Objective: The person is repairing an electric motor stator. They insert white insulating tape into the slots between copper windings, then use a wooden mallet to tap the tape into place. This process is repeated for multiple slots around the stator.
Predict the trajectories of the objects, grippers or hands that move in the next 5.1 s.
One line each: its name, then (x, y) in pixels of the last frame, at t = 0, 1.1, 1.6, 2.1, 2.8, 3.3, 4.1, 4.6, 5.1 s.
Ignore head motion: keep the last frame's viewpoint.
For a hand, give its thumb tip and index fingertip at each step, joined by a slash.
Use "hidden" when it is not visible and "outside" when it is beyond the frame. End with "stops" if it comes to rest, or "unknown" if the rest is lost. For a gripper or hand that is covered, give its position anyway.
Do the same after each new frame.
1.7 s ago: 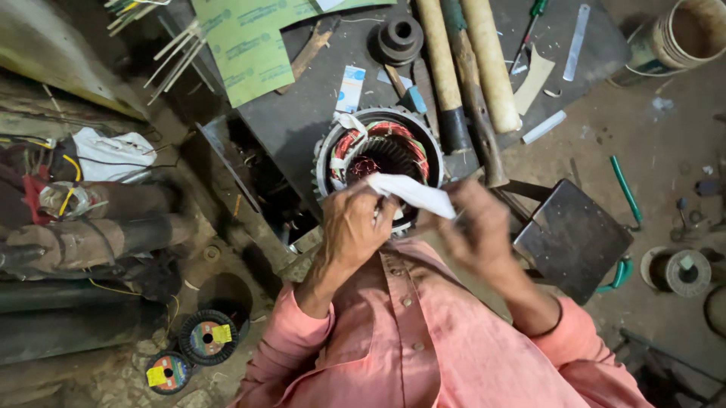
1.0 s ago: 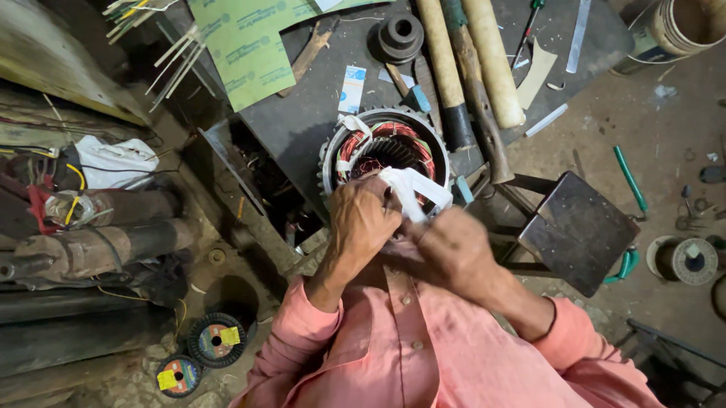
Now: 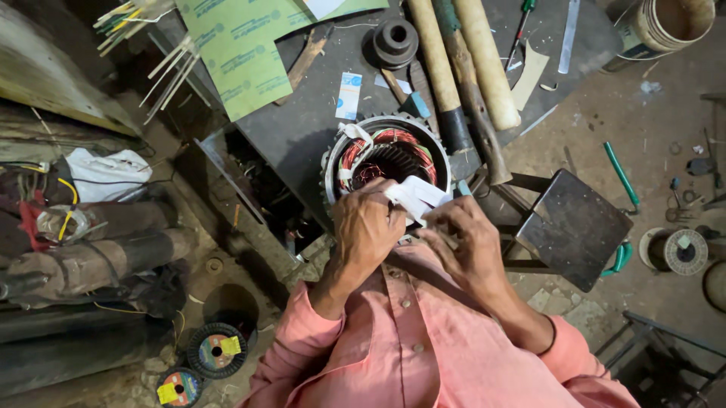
white insulating tape strip: (417, 197) (427, 194) (429, 202) (559, 237) (401, 187) (414, 183) (394, 183) (376, 192) (396, 196)
left hand: (400, 203)/(396, 191) (408, 190)/(394, 201) (408, 186)/(395, 200) (403, 183)/(389, 198) (404, 165)/(400, 177) (420, 219)/(400, 204) (412, 229)/(392, 211) (423, 243)/(408, 214) (420, 238)/(405, 203)
right hand: (423, 230)/(435, 215) (459, 220)/(472, 224) (673, 275)/(664, 274) (710, 298)/outside (434, 152)/(434, 119) (415, 207)/(424, 201) (396, 188)/(408, 180) (399, 202)/(399, 190) (457, 222)/(455, 215)

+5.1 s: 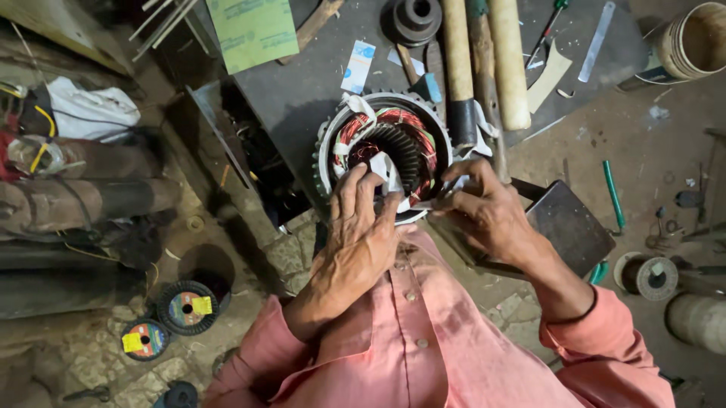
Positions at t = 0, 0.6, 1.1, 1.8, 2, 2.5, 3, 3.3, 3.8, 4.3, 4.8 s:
white insulating tape strip: (391, 181) (537, 275) (560, 271) (486, 209) (483, 216) (471, 224) (473, 235) (479, 231) (469, 208) (445, 163) (440, 160)
flat dark metal file: (434, 62) (434, 62) (434, 62) (434, 62) (434, 62) (434, 62) (436, 53) (457, 63) (620, 135) (527, 202) (480, 192)
left hand: (408, 229)/(399, 190) (410, 224)/(391, 187) (474, 250)/(466, 248) (466, 241)/(441, 242) (466, 237)/(439, 243) (456, 236)/(442, 240) (464, 247)/(441, 249) (466, 248)/(441, 249) (437, 197)/(415, 206) (419, 159)/(412, 160) (421, 159)/(410, 163)
right hand: (449, 218)/(448, 210) (668, 354)/(673, 318) (585, 191)/(586, 175) (503, 60)/(494, 50) (448, 86)/(445, 77) (388, 105)/(391, 68) (428, 73)/(448, 51) (485, 79)/(477, 66) (563, 190)/(595, 130) (464, 218)/(474, 200) (555, 210)/(461, 209)

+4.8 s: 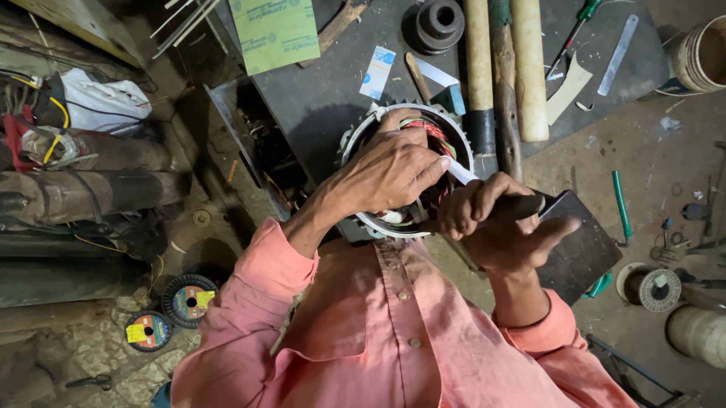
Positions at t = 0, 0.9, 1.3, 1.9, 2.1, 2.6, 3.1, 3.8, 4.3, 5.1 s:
white insulating tape strip: (461, 172) (467, 174) (463, 168) (487, 229) (477, 255) (443, 255) (447, 248) (442, 248) (435, 249) (430, 258)
cream mallet with black end: (479, 74) (479, 74) (479, 74) (479, 74) (479, 74) (528, 72) (614, 239) (513, 272) (555, 144) (481, 128)
flat dark metal file: (505, 210) (458, 239) (466, 219) (505, 118) (404, 71) stops
left hand: (442, 170)/(430, 173) (440, 160)/(429, 166) (440, 162)/(429, 170) (460, 248)/(444, 239) (450, 295)/(444, 281) (415, 294)/(420, 267) (427, 284)/(421, 278) (421, 280)/(428, 273) (423, 287)/(420, 273) (358, 291)/(365, 278)
right hand: (581, 231)/(482, 224) (522, 258)/(483, 264) (521, 186)/(498, 208) (579, 52)/(529, 69) (481, 91)/(500, 47) (519, 96)/(544, 50) (648, 191)/(651, 171) (500, 251)/(509, 236) (575, 235)/(595, 185) (526, 186)/(493, 131)

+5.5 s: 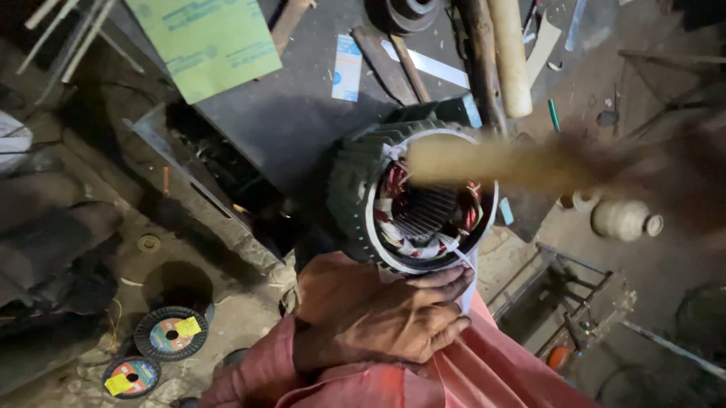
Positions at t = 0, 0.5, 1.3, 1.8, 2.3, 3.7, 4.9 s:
white insulating tape strip: (467, 278) (467, 274) (469, 262) (472, 267) (484, 270) (475, 233) (469, 246)
cream mallet with black end: (533, 162) (551, 105) (472, 28) (416, 68) stops
left hand: (413, 332)/(412, 311) (424, 330)/(426, 309) (472, 310)/(457, 298) (472, 310)/(451, 303) (485, 317)/(483, 293) (447, 248)/(441, 225) (416, 231)/(409, 208)
right hand: (556, 217)/(518, 165) (578, 176)/(550, 108) (469, 60)/(482, 6) (425, 278)/(350, 221) (500, 207)/(490, 220) (460, 267)/(464, 225) (480, 200)/(487, 226)

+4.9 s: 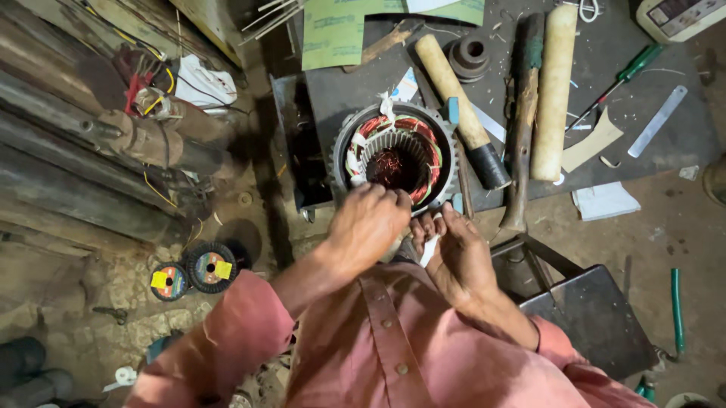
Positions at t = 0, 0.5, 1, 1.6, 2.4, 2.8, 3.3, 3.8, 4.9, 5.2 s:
white insulating tape strip: (429, 249) (432, 252) (451, 211) (448, 211) (434, 230) (408, 242) (417, 250) (442, 175) (400, 266) (395, 267)
left hand: (392, 214)/(397, 196) (425, 174)/(451, 97) (373, 179)/(386, 105) (358, 195)/(416, 117) (395, 152)/(401, 116) (386, 236)/(398, 204) (388, 222)/(391, 212) (406, 189)/(410, 178) (378, 257)/(388, 246) (375, 262)/(383, 251)
right hand: (451, 205)/(446, 229) (449, 208)/(441, 232) (480, 196)/(476, 223) (489, 196)/(474, 225) (471, 232)/(451, 251) (423, 272)/(420, 264) (427, 283)/(447, 285) (421, 184)/(446, 168) (407, 301)/(415, 297) (407, 282)/(405, 277)

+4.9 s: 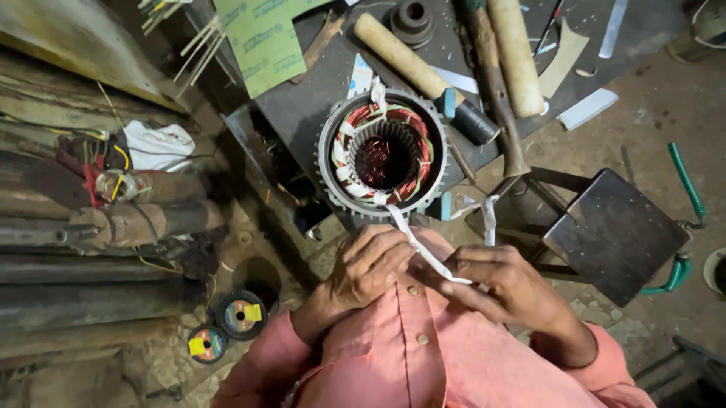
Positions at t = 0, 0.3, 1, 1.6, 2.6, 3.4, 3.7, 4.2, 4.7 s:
white insulating tape strip: (429, 256) (423, 257) (414, 247) (424, 254) (438, 219) (432, 201) (432, 204) (434, 191) (442, 181)
left hand: (403, 256)/(409, 242) (402, 261)/(406, 248) (405, 262)/(409, 252) (405, 260)/(408, 248) (402, 217)/(388, 215) (386, 204)/(385, 188) (381, 208)/(388, 181) (395, 200)/(402, 183) (404, 201)/(394, 197)
right hand: (449, 288)/(455, 280) (440, 267)/(435, 262) (431, 282)/(437, 276) (437, 272)/(445, 272) (464, 224)/(468, 231) (417, 199)/(413, 190) (423, 193)/(413, 194) (407, 187)/(416, 179) (428, 170)/(429, 168)

